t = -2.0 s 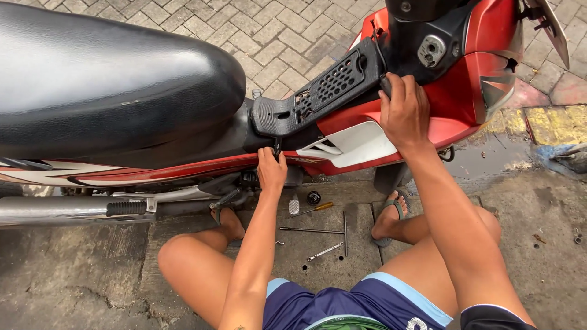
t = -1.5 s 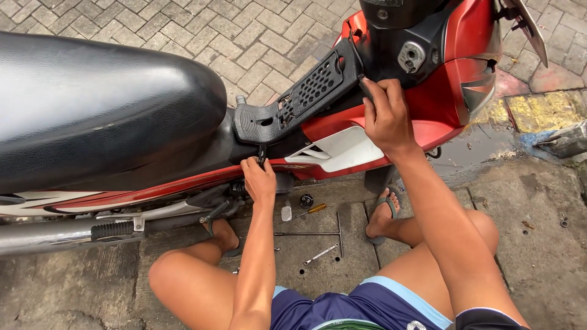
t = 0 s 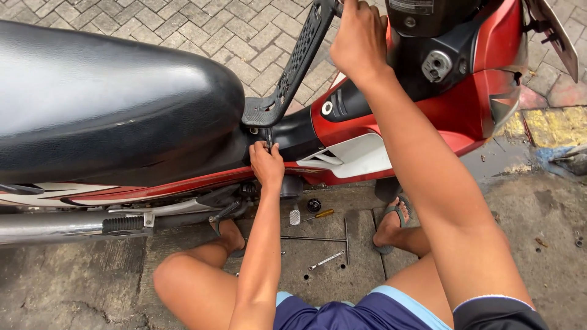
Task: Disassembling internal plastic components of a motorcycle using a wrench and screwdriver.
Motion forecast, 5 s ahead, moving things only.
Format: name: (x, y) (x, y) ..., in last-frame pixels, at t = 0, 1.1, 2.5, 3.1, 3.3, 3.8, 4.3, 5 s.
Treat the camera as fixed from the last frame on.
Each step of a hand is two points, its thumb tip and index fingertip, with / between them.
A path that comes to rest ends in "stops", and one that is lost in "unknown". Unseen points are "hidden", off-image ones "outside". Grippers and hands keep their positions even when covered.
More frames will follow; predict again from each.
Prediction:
black perforated luggage rack: (295, 64) (300, 35) (279, 11) outside outside (207, 70) (202, 103) (259, 148)
left hand: (275, 144)/(267, 146) (286, 125)/(283, 127) (266, 88)/(273, 94) (276, 68)/(285, 66) (269, 77)/(281, 72) (263, 179)/(275, 164) (257, 227)/(251, 204) (263, 251)/(278, 247)
right hand: (353, 34)/(345, 1) outside unknown

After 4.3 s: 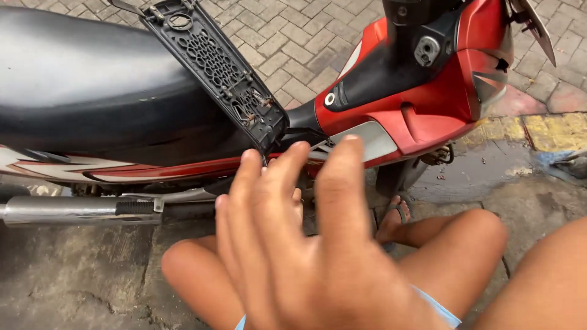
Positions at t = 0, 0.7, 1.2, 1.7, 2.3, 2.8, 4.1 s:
black perforated luggage rack: (220, 75) (265, 141) (311, 179) (206, 225) (210, 242) (223, 244) (279, 220)
yellow-handled screwdriver: (314, 215) (314, 215) (314, 215) (314, 215) (314, 215) (310, 208) (348, 230)
left hand: (263, 182)/(257, 167) (267, 238)/(281, 234) (287, 244)/(281, 223) (216, 238)/(200, 222) (199, 247)/(203, 232) (204, 244)/(206, 235) (255, 228)/(266, 222)
right hand: (236, 223)/(251, 173) (321, 182)/(325, 138) (317, 194)/(321, 185) (267, 208)/(264, 192) (329, 236)/(335, 228) (332, 226)/(331, 220) (356, 225)/(357, 222)

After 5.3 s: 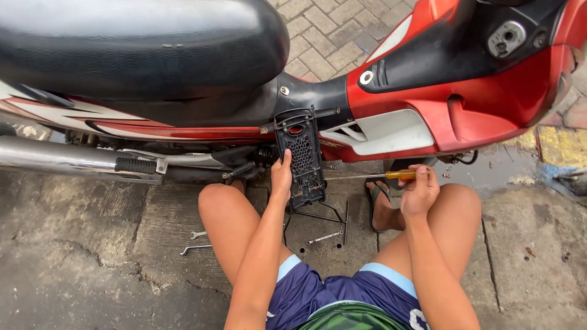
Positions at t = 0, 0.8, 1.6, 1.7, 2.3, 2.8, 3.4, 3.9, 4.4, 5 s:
black perforated luggage rack: (301, 158) (304, 152) (308, 140) (308, 140) (304, 137) stops
yellow-handled screwdriver: (378, 176) (366, 178) (379, 181) (377, 181) (335, 168) (317, 174) (322, 184) (316, 193) stops
left hand: (290, 148)/(286, 153) (289, 141)/(294, 143) (296, 134)/(291, 140) (297, 136)/(291, 143) (285, 157)/(280, 151) (291, 168)/(292, 167) (298, 166)/(306, 168) stops
right hand: (425, 168)/(414, 170) (412, 168)/(401, 168) (427, 176)/(417, 175) (424, 174)/(414, 174) (351, 175)/(357, 168) (326, 190)/(333, 181) (328, 197)/(333, 188) (318, 211)/(320, 202) stops

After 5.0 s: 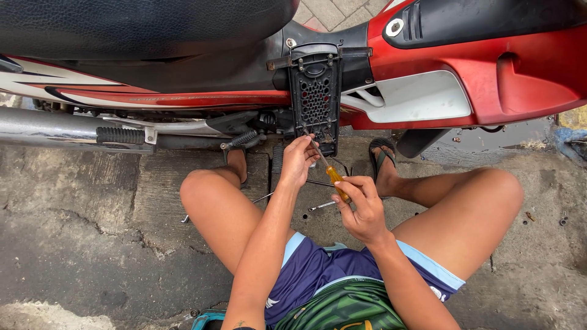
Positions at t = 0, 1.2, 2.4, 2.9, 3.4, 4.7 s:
left hand: (309, 139)/(313, 135) (312, 135)/(318, 142) (311, 136)/(318, 141) (307, 138)/(315, 141) (312, 144)/(321, 148) (307, 145)/(318, 146)
right hand: (335, 194)/(337, 183) (331, 173)/(342, 165) (334, 184)/(331, 176) (342, 191)/(329, 186) (333, 198)/(339, 177) (328, 183)/(318, 173)

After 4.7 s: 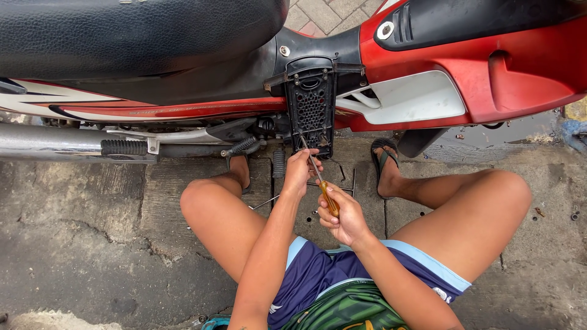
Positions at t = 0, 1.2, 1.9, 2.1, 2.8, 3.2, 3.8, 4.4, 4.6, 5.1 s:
left hand: (306, 151)/(317, 151) (311, 149)/(318, 151) (318, 155)/(316, 165) (315, 153)/(316, 163) (311, 150)/(316, 157) (312, 153)/(320, 157) (314, 155)/(325, 158) (316, 154)/(325, 167) stops
right hand: (327, 190)/(317, 180) (325, 179)/(310, 175) (319, 177)/(315, 182) (324, 172)/(314, 182) (327, 201)/(309, 196) (323, 207)/(312, 204) (336, 213)/(339, 192) (335, 206)/(331, 184) (319, 208)/(325, 185) (320, 204)/(328, 197)

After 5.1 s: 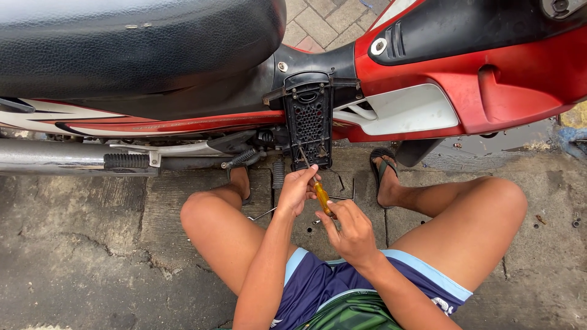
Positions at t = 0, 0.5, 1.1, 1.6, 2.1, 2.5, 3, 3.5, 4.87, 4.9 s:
left hand: (317, 166)/(321, 178) (323, 173)/(322, 185) (326, 179)/(320, 198) (328, 180)/(320, 198) (329, 179)/(321, 197) (327, 179)/(320, 196) (325, 180)/(312, 197) (322, 176)/(312, 194) (323, 180)/(317, 197) (323, 180)/(318, 196)
right hand: (319, 212)/(327, 205) (324, 214)/(325, 208) (330, 215)/(319, 209) (321, 210)/(332, 204) (321, 212)/(330, 202) (325, 212)/(329, 203) (319, 213)/(321, 201) (314, 208)/(318, 195) (336, 219)/(324, 205) (336, 219)/(323, 205)

